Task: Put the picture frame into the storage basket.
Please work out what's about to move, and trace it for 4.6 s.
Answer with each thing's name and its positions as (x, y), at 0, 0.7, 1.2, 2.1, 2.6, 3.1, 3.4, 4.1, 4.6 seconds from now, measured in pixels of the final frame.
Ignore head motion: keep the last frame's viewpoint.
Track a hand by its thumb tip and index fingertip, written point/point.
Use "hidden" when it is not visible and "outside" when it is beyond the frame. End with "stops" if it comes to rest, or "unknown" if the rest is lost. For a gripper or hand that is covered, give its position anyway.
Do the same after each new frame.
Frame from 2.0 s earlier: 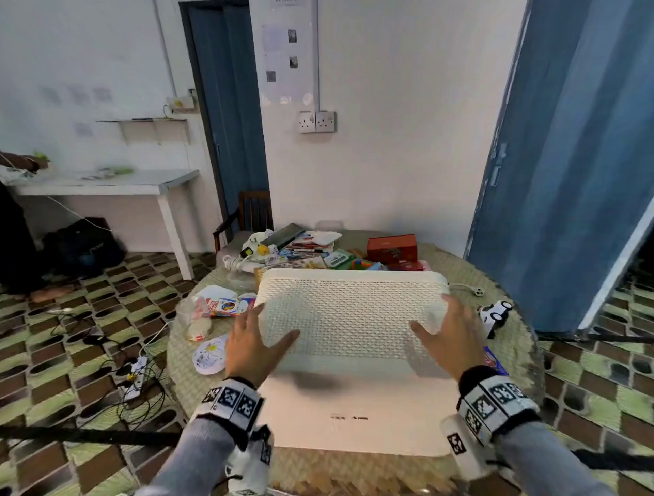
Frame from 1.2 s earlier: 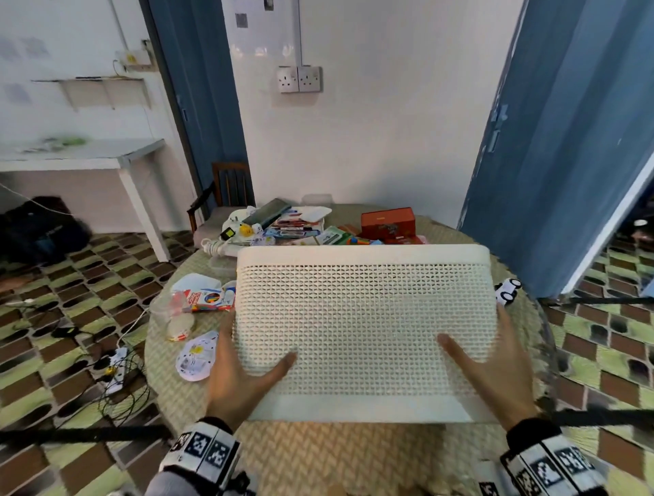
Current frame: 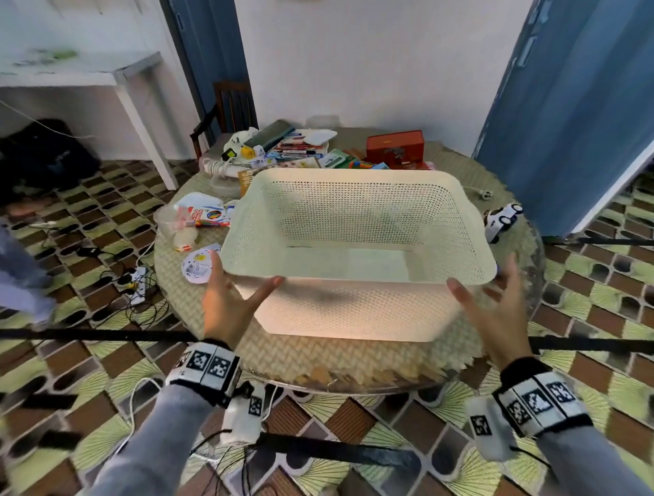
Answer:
cream perforated storage basket: (358, 254) (360, 249) (230, 155) stops
dog picture puzzle box: (276, 168) (276, 168) (276, 168) (276, 168) (276, 168) (276, 168) (276, 168) (276, 168) (281, 188)
left hand: (277, 279)/(217, 250) (278, 256)/(228, 244) (227, 431)/(213, 408) (39, 422)/(34, 408) (47, 324)/(43, 311) (72, 233)/(74, 223) (105, 196)/(113, 188) (175, 168)/(187, 161) (225, 156)/(234, 153)
right hand: (450, 282)/(503, 253) (446, 266)/(480, 244) (336, 425)/(331, 398) (124, 382)/(130, 361) (103, 305)/(113, 292) (104, 227)/(111, 216) (133, 193)/(142, 186) (199, 174)/(204, 168) (254, 194)/(264, 199)

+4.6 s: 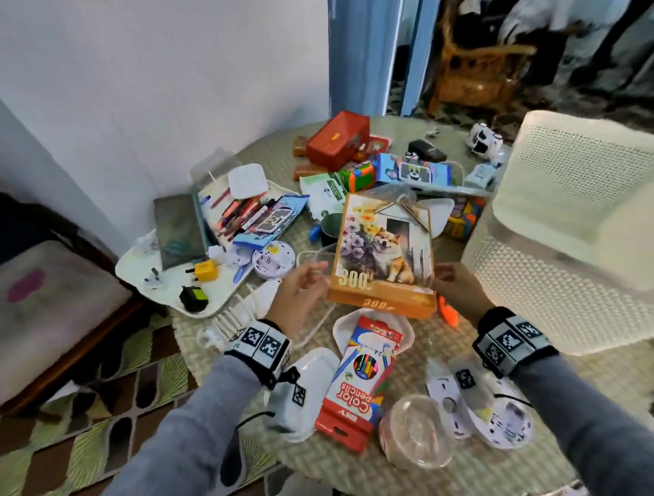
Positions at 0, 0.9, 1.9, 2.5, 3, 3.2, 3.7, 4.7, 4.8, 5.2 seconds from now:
dog picture puzzle box: (383, 254) (379, 249) (532, 274) outside outside outside outside outside outside outside
left hand: (327, 281)/(327, 266) (342, 255)/(332, 243) (475, 272)/(422, 221) outside outside outside outside outside/(637, 100) outside/(640, 98) (643, 152)/(597, 122)
right hand: (425, 280)/(429, 275) (405, 256)/(431, 262) (589, 328)/outside outside outside outside outside outside outside outside

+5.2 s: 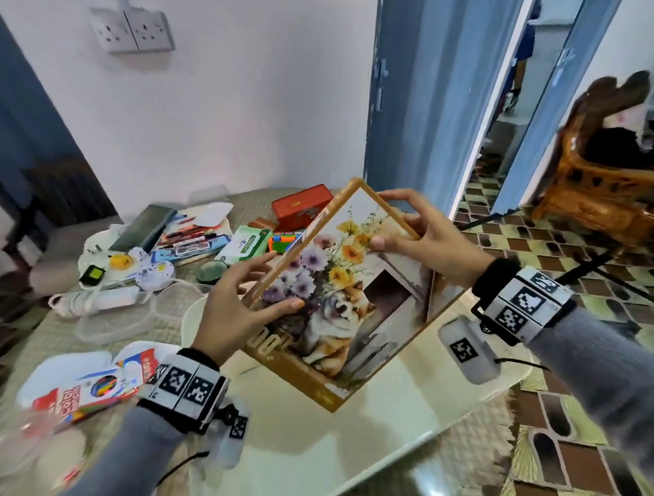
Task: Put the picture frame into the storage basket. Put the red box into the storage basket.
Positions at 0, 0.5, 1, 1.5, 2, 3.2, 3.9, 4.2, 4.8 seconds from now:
dog picture puzzle box: (342, 295) (326, 285) (343, 346) (353, 372) (355, 376) (368, 365) stops
left hand: (302, 304)/(277, 253) (276, 300)/(215, 268) (301, 342)/(256, 330) (322, 365)/(282, 363) (336, 399)/(290, 364) (354, 334)/(340, 312) (590, 305)/(585, 285) outside (615, 413)/(611, 401)
right hand: (372, 244)/(376, 198) (372, 224)/(369, 218) (367, 283)/(378, 277) (373, 318)/(386, 307) (377, 352)/(382, 312) (378, 301)/(376, 288) (587, 305)/(581, 294) outside outside

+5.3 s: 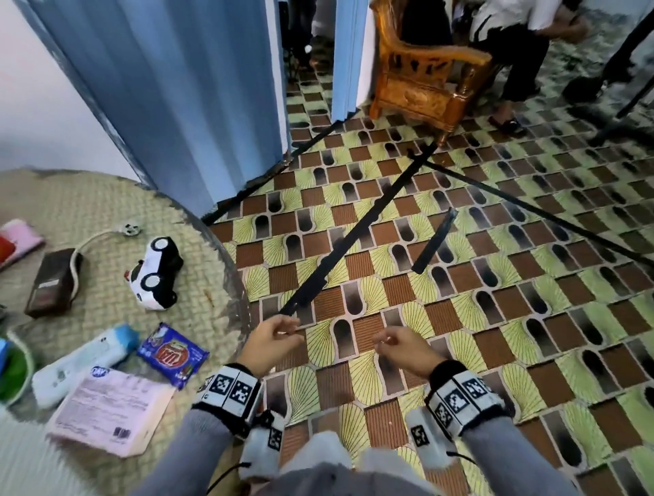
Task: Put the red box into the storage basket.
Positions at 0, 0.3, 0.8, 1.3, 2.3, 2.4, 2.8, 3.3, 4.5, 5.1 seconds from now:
left hand: (303, 342)/(303, 327) (294, 295)/(292, 283) (272, 225)/(264, 224) (225, 193)/(217, 188) (106, 158)/(95, 160) (100, 160)/(87, 162) (30, 181)/(23, 192) outside outside outside
right hand: (377, 350)/(372, 343) (353, 293)/(350, 295) (323, 208)/(321, 212) (258, 171)/(257, 174) (130, 143)/(126, 148) (121, 144)/(117, 148) (54, 161)/(52, 167) outside outside outside

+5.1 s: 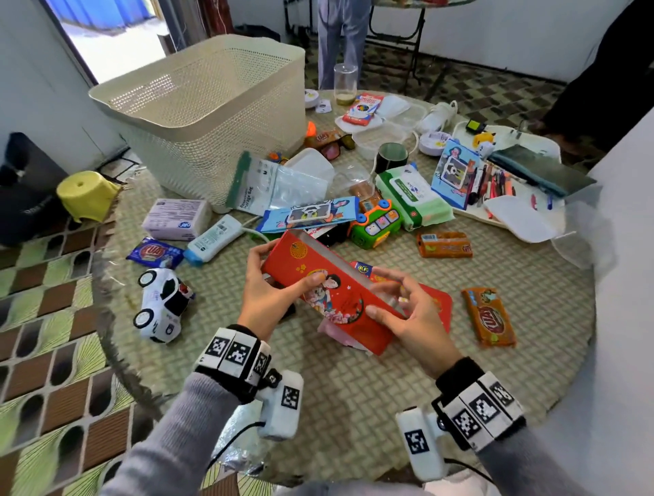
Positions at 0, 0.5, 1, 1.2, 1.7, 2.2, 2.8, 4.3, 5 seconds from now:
red tin box: (329, 291) (324, 309) (321, 362) (316, 387) (336, 352) (342, 361) (342, 361) (342, 361) (342, 353)
red tin lid with piano design: (424, 297) (424, 297) (424, 297) (424, 297) (424, 297) (424, 297) (391, 267) (326, 324) (334, 346)
left hand: (320, 281)/(284, 247) (277, 290)/(256, 290) (244, 357)/(255, 344) (237, 373)/(239, 386) (269, 357)/(266, 334) (304, 290)/(295, 275) (351, 277)/(346, 273) (285, 304)/(272, 290) (300, 317)/(286, 307)
right hand: (363, 309)/(373, 270) (360, 315)/(382, 283) (358, 405)/(382, 312) (358, 435)/(371, 330) (369, 394)/(376, 308) (409, 298)/(420, 281) (427, 282)/(441, 271) (377, 301)/(387, 277) (384, 320)/(396, 306)

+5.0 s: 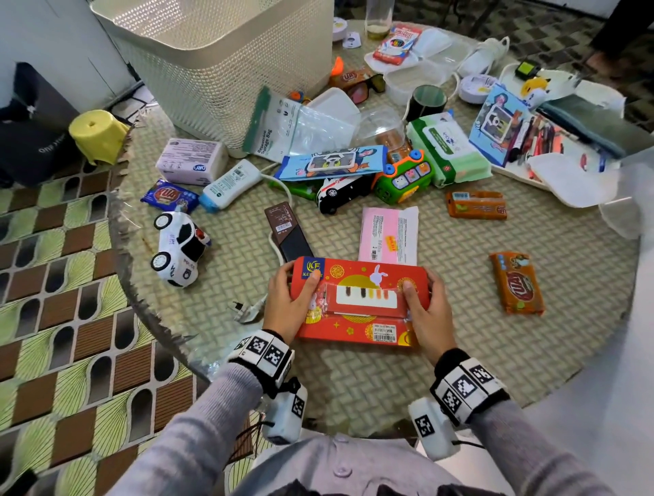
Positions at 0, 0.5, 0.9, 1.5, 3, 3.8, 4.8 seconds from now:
red tin box: (358, 309) (358, 310) (356, 308) (354, 305) (333, 269) (168, 291) (90, 123)
red tin lid with piano design: (359, 301) (360, 302) (359, 302) (360, 304) (282, 248) (8, 271) outside
left hand: (320, 270)/(305, 259) (311, 275)/(293, 259) (312, 275)/(299, 265) (328, 308)/(303, 292) (250, 228)/(262, 201) outside/(27, 209) outside
right hand: (407, 279)/(420, 266) (408, 273)/(417, 267) (409, 272)/(413, 272) (399, 297)/(408, 295) (362, 297)/(363, 298) (68, 334)/(136, 342) (11, 96)/(31, 110)

